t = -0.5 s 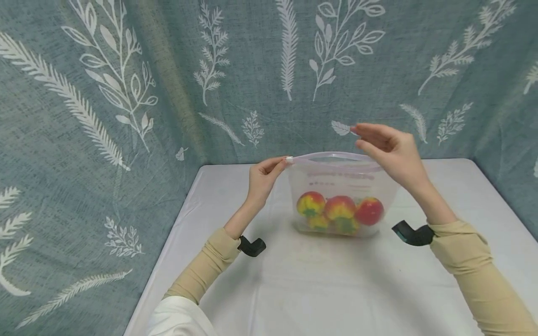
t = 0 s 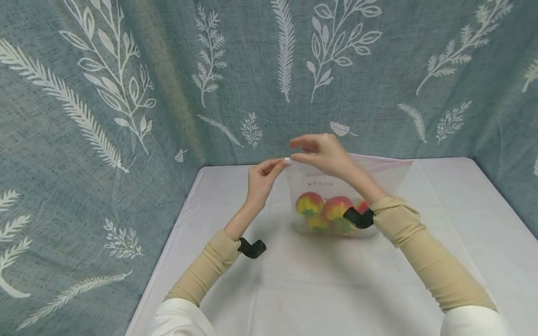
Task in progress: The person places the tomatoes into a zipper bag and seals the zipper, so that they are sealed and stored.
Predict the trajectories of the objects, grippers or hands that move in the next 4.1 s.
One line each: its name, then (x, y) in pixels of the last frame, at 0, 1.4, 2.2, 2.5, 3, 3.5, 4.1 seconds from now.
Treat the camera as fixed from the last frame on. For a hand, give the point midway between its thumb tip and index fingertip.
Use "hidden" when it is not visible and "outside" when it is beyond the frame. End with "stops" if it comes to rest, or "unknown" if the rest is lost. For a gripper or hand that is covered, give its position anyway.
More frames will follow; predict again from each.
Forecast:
right hand: (280, 151) (293, 163) (352, 164) (361, 164) (375, 163) (384, 165) (387, 163)

